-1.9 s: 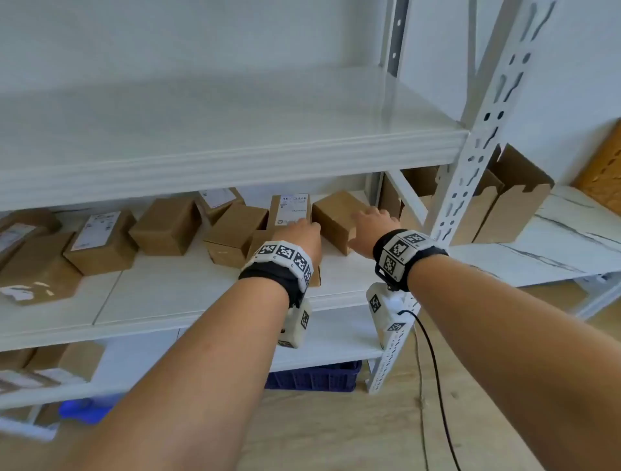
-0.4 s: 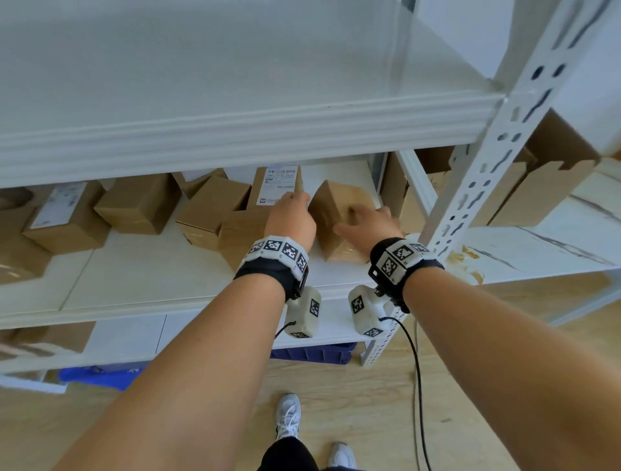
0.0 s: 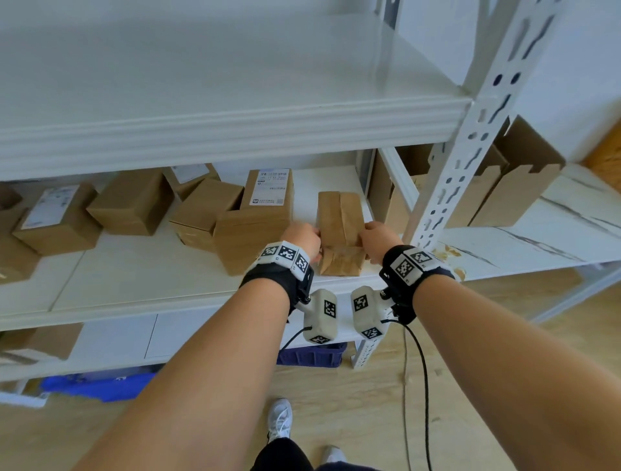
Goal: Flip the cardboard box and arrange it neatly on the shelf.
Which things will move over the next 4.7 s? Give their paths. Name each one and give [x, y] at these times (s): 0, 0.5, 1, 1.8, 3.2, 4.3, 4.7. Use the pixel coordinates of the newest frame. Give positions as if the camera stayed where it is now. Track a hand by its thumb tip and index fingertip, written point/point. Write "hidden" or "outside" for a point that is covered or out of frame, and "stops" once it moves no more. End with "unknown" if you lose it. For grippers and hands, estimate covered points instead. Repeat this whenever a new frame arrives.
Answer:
crumpled cardboard box with label: [341, 231] [337, 237] [342, 247] [347, 263] [354, 230] [372, 230] [372, 230]
narrow taped cardboard box with label: [246, 239] [246, 239] [246, 239] [246, 239] [246, 239] [246, 239] [205, 244]
left hand: [315, 239]/[320, 242] [335, 237]/[310, 248] [313, 252]/[308, 245] [324, 240]/[314, 236] [346, 239]/[344, 208] [242, 245]/[251, 221] [204, 243]/[221, 220]
right hand: [361, 236]/[357, 235] [369, 239]/[360, 227] [355, 246]/[367, 243] [358, 238]/[377, 242] [377, 249]/[388, 255] [314, 259]/[314, 249] [255, 249]/[256, 235]

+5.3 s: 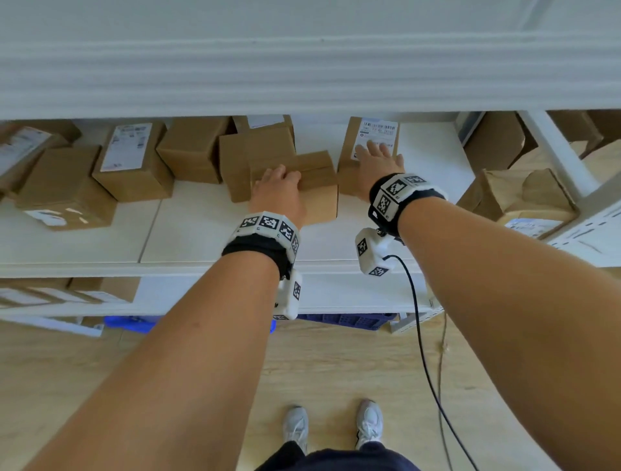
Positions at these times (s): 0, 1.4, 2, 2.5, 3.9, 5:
cardboard box with white label: [369, 151] [384, 175] [392, 221] [409, 198] [454, 212] [443, 213]
narrow taped cardboard box with label: [306, 185] [286, 189] [294, 192] [294, 192] [294, 192] [307, 190]
left hand: [289, 190]/[295, 170] [362, 180]/[362, 166] [367, 212]/[360, 190] [373, 205]/[372, 180] [429, 230]/[435, 170] [269, 211]/[257, 172]
right hand: [361, 181]/[360, 146] [408, 180]/[413, 177] [423, 212]/[424, 219] [446, 219]/[448, 203] [518, 205]/[503, 178] [339, 201]/[353, 182]

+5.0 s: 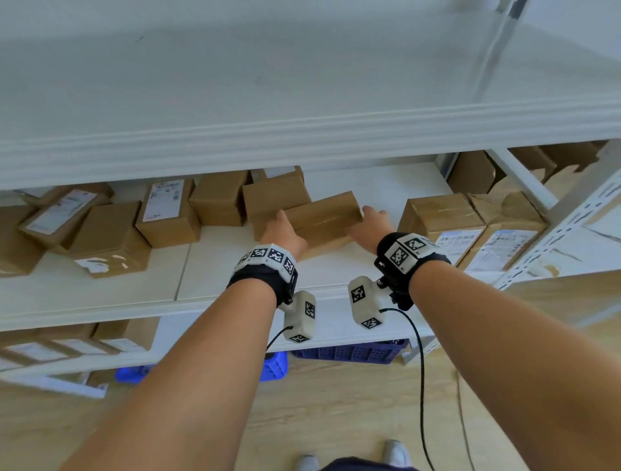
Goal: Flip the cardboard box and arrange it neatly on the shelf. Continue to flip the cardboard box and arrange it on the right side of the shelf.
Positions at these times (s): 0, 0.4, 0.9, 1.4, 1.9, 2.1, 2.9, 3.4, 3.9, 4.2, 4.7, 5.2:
narrow taped cardboard box with label: [323, 223] [339, 248] [338, 258] [329, 249] [342, 251] [338, 253] [328, 254] [354, 236] [360, 237] [365, 237] [381, 232] [386, 234]
left hand: [295, 242]/[281, 211] [294, 250]/[307, 235] unknown
right hand: [354, 229]/[362, 214] [370, 254]/[375, 249] [358, 259]/[372, 252] [359, 259]/[359, 249] [348, 245]/[357, 254] [354, 245]/[355, 239] [352, 243]/[359, 266] [377, 238]/[380, 228] [385, 255]/[390, 253] [406, 234]/[405, 218] [453, 234]/[440, 215] [450, 228]/[438, 205]

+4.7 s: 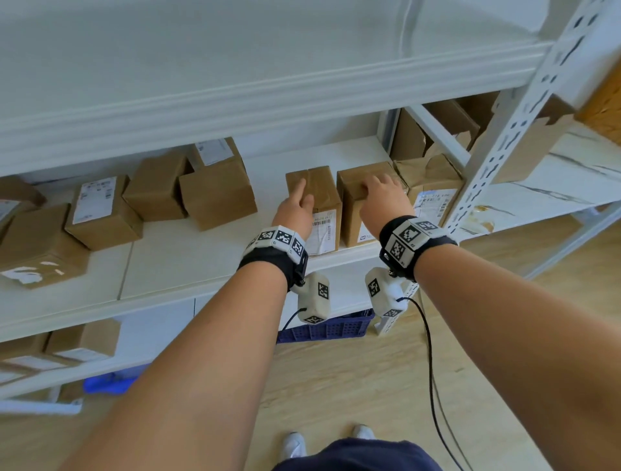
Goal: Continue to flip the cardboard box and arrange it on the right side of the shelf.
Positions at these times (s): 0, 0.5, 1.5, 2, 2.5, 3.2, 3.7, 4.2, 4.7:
cardboard box with blue-marked label: [213, 152] [213, 152] [213, 152] [213, 152] [213, 152] [252, 168] [250, 189] [238, 241] [240, 217]
cardboard box with red-marked label: [217, 193] [217, 193] [213, 192] [206, 199] [210, 197] [178, 199] stops
left hand: [308, 193]/[303, 178] [310, 187]/[299, 172] [183, 192]/[186, 176] [175, 183]/[182, 167] [191, 167]/[191, 167] [216, 172]/[233, 159] [223, 193]/[231, 196] [211, 238]/[211, 247] [205, 240]/[209, 245]
right hand: [377, 199]/[366, 183] [372, 194]/[362, 173] [245, 195]/[246, 185] [235, 193]/[226, 180] [248, 179]/[245, 163] [268, 176]/[274, 165] [264, 201]/[277, 190] [252, 229]/[271, 233] [250, 236]/[267, 227]

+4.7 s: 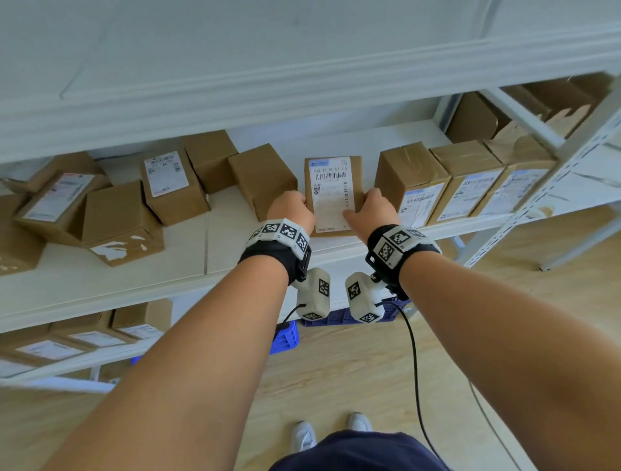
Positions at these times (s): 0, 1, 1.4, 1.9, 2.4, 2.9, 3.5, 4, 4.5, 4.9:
cardboard box with blue-marked label: [333, 194] [341, 200] [368, 199] [373, 200] [361, 194] stops
cardboard box with red-marked label: [262, 178] [262, 178] [262, 178] [262, 178] [262, 178] [258, 180] [253, 185] [258, 203] [254, 225] [254, 226]
left hand: [302, 215]/[308, 220] [326, 188]/[315, 169] [354, 185]/[340, 166] [358, 186]/[343, 166] [259, 206]/[248, 193] [247, 215]/[246, 200] [226, 209]/[218, 172] [240, 220]/[238, 213] [239, 219]/[220, 217] [242, 220]/[227, 205]
right hand: [348, 212]/[362, 204] [418, 185]/[405, 163] [432, 192]/[413, 171] [433, 185]/[416, 167] [318, 166]/[304, 151] [286, 195]/[290, 180] [290, 190]/[278, 180] [280, 217]/[281, 216] [271, 224]/[274, 197] [276, 217]/[290, 194]

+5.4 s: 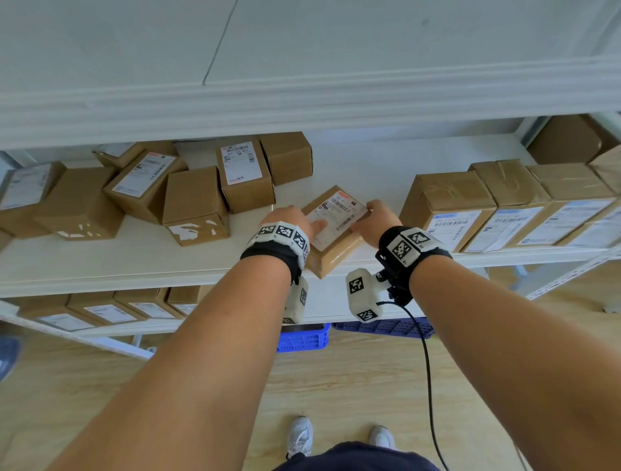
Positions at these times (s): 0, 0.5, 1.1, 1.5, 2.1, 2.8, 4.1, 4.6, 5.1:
cardboard box with red-marked label: [332, 228] [344, 209] [353, 213] [377, 213] [390, 215] [382, 209] stops
plain brown cardboard box: [287, 156] [287, 156] [287, 156] [287, 156] [287, 156] [287, 156] [275, 160] [280, 205] [281, 213]
left hand: [327, 220]/[296, 229] [331, 220]/[323, 227] [314, 191]/[314, 180] [368, 196]/[345, 175] [378, 195]/[354, 178] [250, 197]/[244, 184] [246, 168]/[249, 158] [241, 201]/[252, 195] [251, 223]/[262, 227]
right hand: [357, 223]/[366, 209] [368, 218]/[369, 204] [397, 210]/[395, 185] [455, 198]/[440, 177] [458, 207]/[442, 182] [297, 196]/[294, 177] [286, 164]/[277, 164] [293, 204]/[280, 199] [302, 222]/[308, 211]

